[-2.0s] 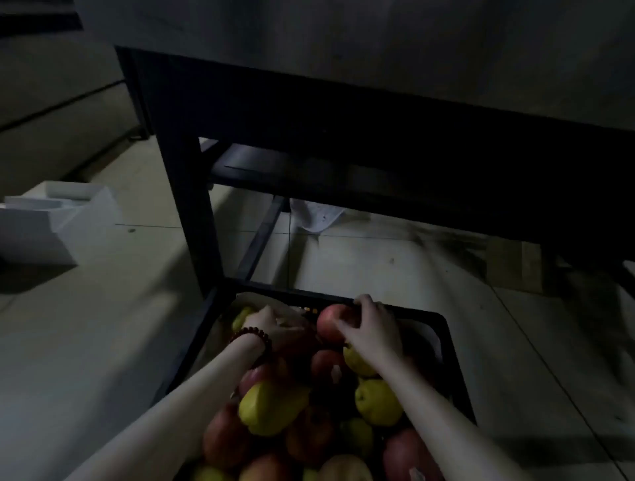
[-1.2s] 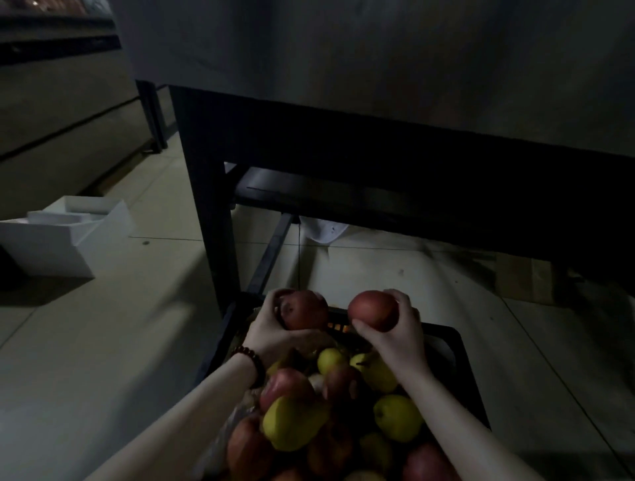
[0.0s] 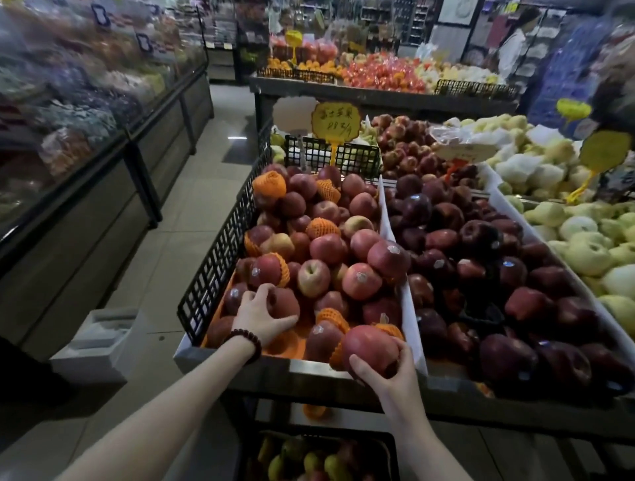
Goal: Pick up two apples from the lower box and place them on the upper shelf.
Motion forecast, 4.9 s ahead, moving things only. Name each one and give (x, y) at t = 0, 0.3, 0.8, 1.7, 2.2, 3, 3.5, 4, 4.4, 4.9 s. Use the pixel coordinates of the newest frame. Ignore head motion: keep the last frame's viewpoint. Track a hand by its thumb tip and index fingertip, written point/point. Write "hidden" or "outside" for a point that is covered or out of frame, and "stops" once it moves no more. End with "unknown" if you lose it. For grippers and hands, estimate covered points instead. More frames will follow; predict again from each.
red apple: (281, 303) (283, 334) (279, 334) stops
red apple: (369, 349) (337, 333) (309, 306) (301, 307) stops
pinkish red apple: outside outside outside outside outside outside (285, 465) (279, 472) (274, 477) (294, 471)
large red apple with sticker: outside outside outside outside outside outside outside outside (318, 480) (346, 478)
left hand: (298, 319)/(276, 285) (295, 350)/(285, 318) (281, 344)/(271, 309) (290, 365)/(293, 372) (299, 448)/(296, 442) outside outside/(275, 449) outside/(277, 457) outside/(270, 461) outside/(292, 455)
right hand: (349, 359)/(378, 332) (318, 341)/(349, 316) (288, 319)/(321, 287) (317, 362)/(310, 376) (332, 454)/(329, 462) (322, 472)/(319, 473) outside/(306, 456) outside/(310, 466) outside/(320, 460) outside/(352, 458)

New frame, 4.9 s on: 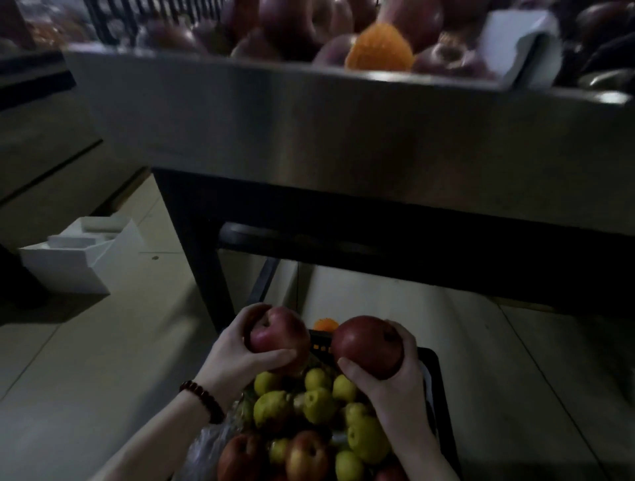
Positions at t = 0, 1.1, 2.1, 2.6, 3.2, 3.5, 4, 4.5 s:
pinkish red apple: (280, 334) outside outside (219, 1) stops
large red apple with sticker: (367, 347) outside outside stops
red apple: (242, 458) (242, 458) (242, 458) (242, 458) (242, 458) (242, 458) (241, 467) (245, 440)
left hand: (297, 365)/(277, 309) outside outside outside (305, 291)/(315, 291) (294, 365)/(299, 363) (259, 450)/(247, 412) (257, 471)/(238, 416)
right hand: (333, 367)/(378, 317) outside outside outside (350, 290)/(342, 306) (326, 372)/(320, 389) (293, 445)/(309, 424) (274, 480)/(326, 421)

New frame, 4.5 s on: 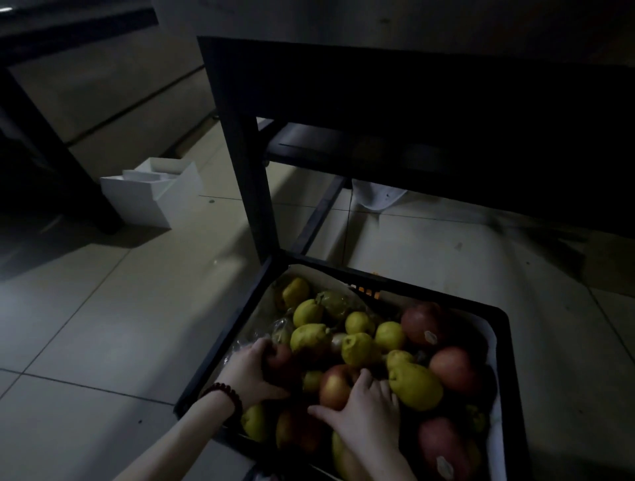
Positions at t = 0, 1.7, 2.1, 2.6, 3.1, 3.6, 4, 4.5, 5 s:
red apple: (281, 365) hidden outside outside outside stops
red and yellow apple: (338, 387) hidden outside outside outside outside stops
dark red apple with sticker: (425, 323) (425, 323) (425, 323) (425, 323) (425, 323) (425, 323) (425, 323) (425, 323) (439, 325)

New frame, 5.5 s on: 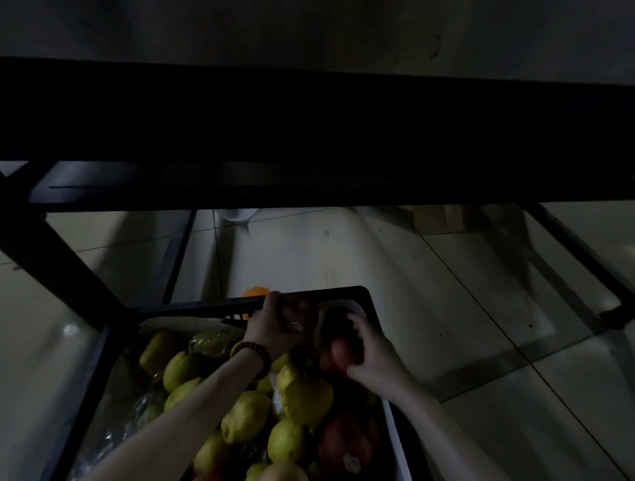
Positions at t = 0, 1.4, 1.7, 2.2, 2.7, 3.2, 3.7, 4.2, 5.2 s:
dark red apple with sticker: (297, 315) (167, 199) hidden outside outside outside stops
light red apple: (340, 355) (274, 149) hidden hidden outside outside outside outside outside
left hand: (308, 334)/(284, 297) (167, 185)/(155, 178) unknown
right hand: (341, 363)/(344, 315) (174, 134)/(276, 118) unknown

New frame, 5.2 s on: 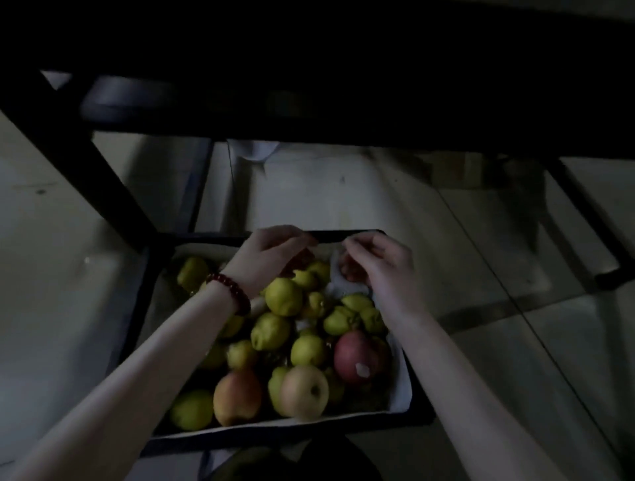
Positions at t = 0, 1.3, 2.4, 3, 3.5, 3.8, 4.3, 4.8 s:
red apple with sticker: (357, 357) (345, 322) (285, 286) hidden hidden outside outside outside
red apple with sticker: hidden (355, 268) (361, 274) hidden hidden hidden hidden outside
left hand: (305, 236)/(318, 247) (360, 351)/(334, 286) (310, 309)/(269, 254) unknown
right hand: (347, 241)/(341, 250) (358, 277)/(360, 249) (347, 280)/(352, 258) unknown

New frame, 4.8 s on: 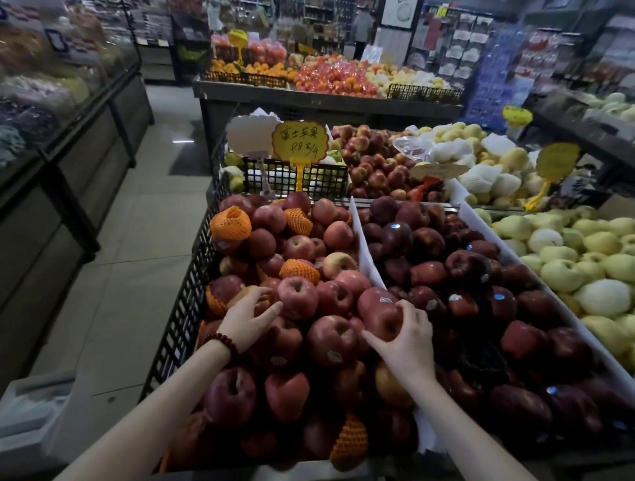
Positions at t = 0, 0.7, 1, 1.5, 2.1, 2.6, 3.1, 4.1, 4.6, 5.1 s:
left hand: (281, 303)/(273, 288) (291, 310)/(289, 302) (315, 399)/(329, 407) outside outside outside outside outside outside outside/(307, 475)
right hand: (360, 334)/(396, 308) (400, 350)/(409, 331) (404, 408)/(394, 415) outside outside outside outside outside outside outside/(399, 477)

